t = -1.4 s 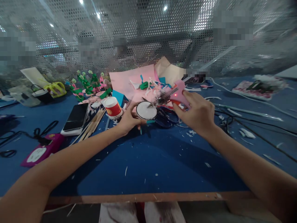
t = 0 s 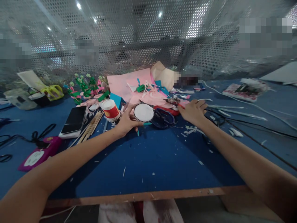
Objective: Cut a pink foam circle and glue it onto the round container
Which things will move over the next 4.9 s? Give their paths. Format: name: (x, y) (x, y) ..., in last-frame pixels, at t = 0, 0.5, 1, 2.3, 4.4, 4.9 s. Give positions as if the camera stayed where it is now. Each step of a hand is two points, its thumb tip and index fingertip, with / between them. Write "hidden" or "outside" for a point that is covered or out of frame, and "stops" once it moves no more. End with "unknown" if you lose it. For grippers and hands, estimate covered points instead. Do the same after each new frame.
white round lid with dark rim: (144, 113) (145, 114) (145, 115) (145, 115) (133, 86) (135, 89)
left hand: (147, 125)/(140, 104) (147, 126)/(141, 106) (146, 127)/(141, 107) (147, 127)/(141, 107) (130, 92)/(133, 88) (133, 97)/(135, 92)
right hand: (176, 104)/(187, 103) (159, 112)/(155, 111) (158, 117)/(154, 113) (167, 107)/(166, 110) unknown

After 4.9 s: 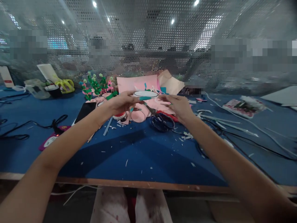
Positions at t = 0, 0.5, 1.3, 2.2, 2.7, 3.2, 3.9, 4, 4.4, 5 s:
white round lid with dark rim: (145, 94) (146, 111) (155, 117) (151, 111) (151, 111) (154, 126) stops
pink foam circle: (138, 116) (138, 116) (138, 116) (138, 116) (138, 116) (138, 116) (140, 114) (139, 114) (143, 108) (154, 116)
dark blue-handled scissors: (159, 119) (159, 119) (159, 119) (159, 119) (163, 118) (168, 114) stops
left hand: (143, 101)/(145, 96) (143, 119)/(143, 107) (149, 126)/(147, 112) (145, 121)/(142, 104) (146, 120)/(144, 105) (148, 135)/(146, 112) (138, 118)/(138, 107) (137, 117)/(138, 107) (138, 109)/(139, 105) (144, 116)/(147, 114)
right hand: (165, 96)/(160, 99) (179, 103)/(179, 112) (172, 103)/(175, 109) (176, 100)/(179, 108) (158, 125)/(158, 110) (177, 103)/(175, 105) (193, 102)/(187, 106) (193, 98)/(186, 101) (177, 102)/(176, 101) (160, 110)/(162, 117)

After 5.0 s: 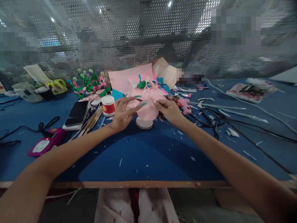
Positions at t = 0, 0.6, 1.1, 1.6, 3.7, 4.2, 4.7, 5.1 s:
white round lid with dark rim: (144, 123) (144, 123) (144, 123) (144, 123) (143, 123) (143, 119) (143, 114) (143, 110)
pink foam circle: (148, 110) (144, 104) (148, 112) (144, 118) (144, 121) (146, 120) (147, 113) (145, 116)
left hand: (137, 111)/(140, 108) (141, 109)/(137, 113) (128, 104)/(132, 102) (128, 111)/(137, 108) (141, 132)/(142, 106) (142, 132)/(142, 106) (144, 124)/(135, 99) (142, 113)/(141, 107)
right hand: (152, 103)/(156, 111) (154, 103)/(156, 110) (149, 104)/(158, 114) (148, 110)/(156, 120) (157, 104)/(160, 110) (156, 98)/(158, 108) (144, 111)/(149, 111) (142, 114)/(147, 111)

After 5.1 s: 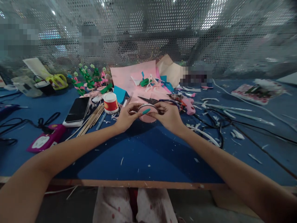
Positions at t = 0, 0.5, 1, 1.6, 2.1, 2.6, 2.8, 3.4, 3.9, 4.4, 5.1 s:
left hand: (145, 112)/(144, 105) (142, 109)/(139, 107) (141, 107)/(138, 106) (144, 113)/(140, 106) (144, 111)/(139, 106) (145, 117)/(142, 104) (145, 116)/(143, 104) (146, 115)/(140, 111) (145, 115)/(139, 113) (147, 119)/(142, 111) (148, 115)/(141, 114)
right hand: (145, 112)/(150, 110) (143, 113)/(154, 116) (145, 110)/(156, 117) (148, 107)/(153, 112) (145, 115)/(153, 114) (149, 107)/(153, 112) (147, 108)/(154, 113) (146, 108)/(159, 115) (146, 108)/(157, 115) (149, 106)/(156, 111) (147, 109)/(156, 112)

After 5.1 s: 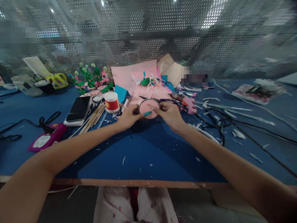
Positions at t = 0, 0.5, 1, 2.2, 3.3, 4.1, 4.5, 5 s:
pink foam circle: (149, 109) (149, 109) (149, 109) (149, 109) (148, 112) (151, 112) (158, 105) (159, 105)
left hand: (150, 114)/(142, 113) (148, 114)/(141, 113) (148, 114)/(141, 114) (147, 111)/(140, 112) (147, 121)/(145, 111) (151, 123)/(150, 112) (141, 104)/(138, 108) (142, 103)/(135, 114)
right hand: (149, 108)/(157, 111) (148, 108)/(157, 111) (148, 107)/(159, 112) (148, 108)/(158, 112) (148, 109)/(159, 114) (150, 107)/(161, 113) (162, 96)/(168, 106) (162, 96)/(165, 106)

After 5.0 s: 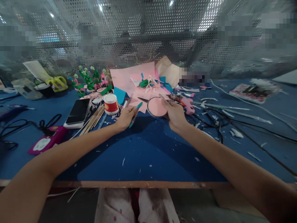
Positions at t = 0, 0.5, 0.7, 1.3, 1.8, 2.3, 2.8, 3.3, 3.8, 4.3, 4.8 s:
pink foam circle: (157, 107) (160, 106) (160, 105) (159, 105) (149, 108) (144, 108) (146, 114) (146, 114) (148, 117) stops
left hand: (141, 104)/(134, 116) (142, 108)/(135, 112) (141, 107)/(138, 110) (140, 107)/(137, 100) (148, 116)/(142, 107) (144, 110)/(139, 106) (145, 113)/(144, 111) (145, 110)/(143, 112) (147, 116)/(144, 113) (146, 118)/(143, 113) (144, 118)/(144, 118)
right hand: (160, 98)/(163, 107) (161, 96)/(163, 103) (162, 96)/(163, 102) (160, 97)/(163, 103) (156, 103)/(160, 109) (143, 113)/(149, 114) (147, 108)/(152, 116) (149, 106)/(157, 116) (149, 107)/(158, 117) (148, 109)/(155, 114) (145, 113)/(150, 115)

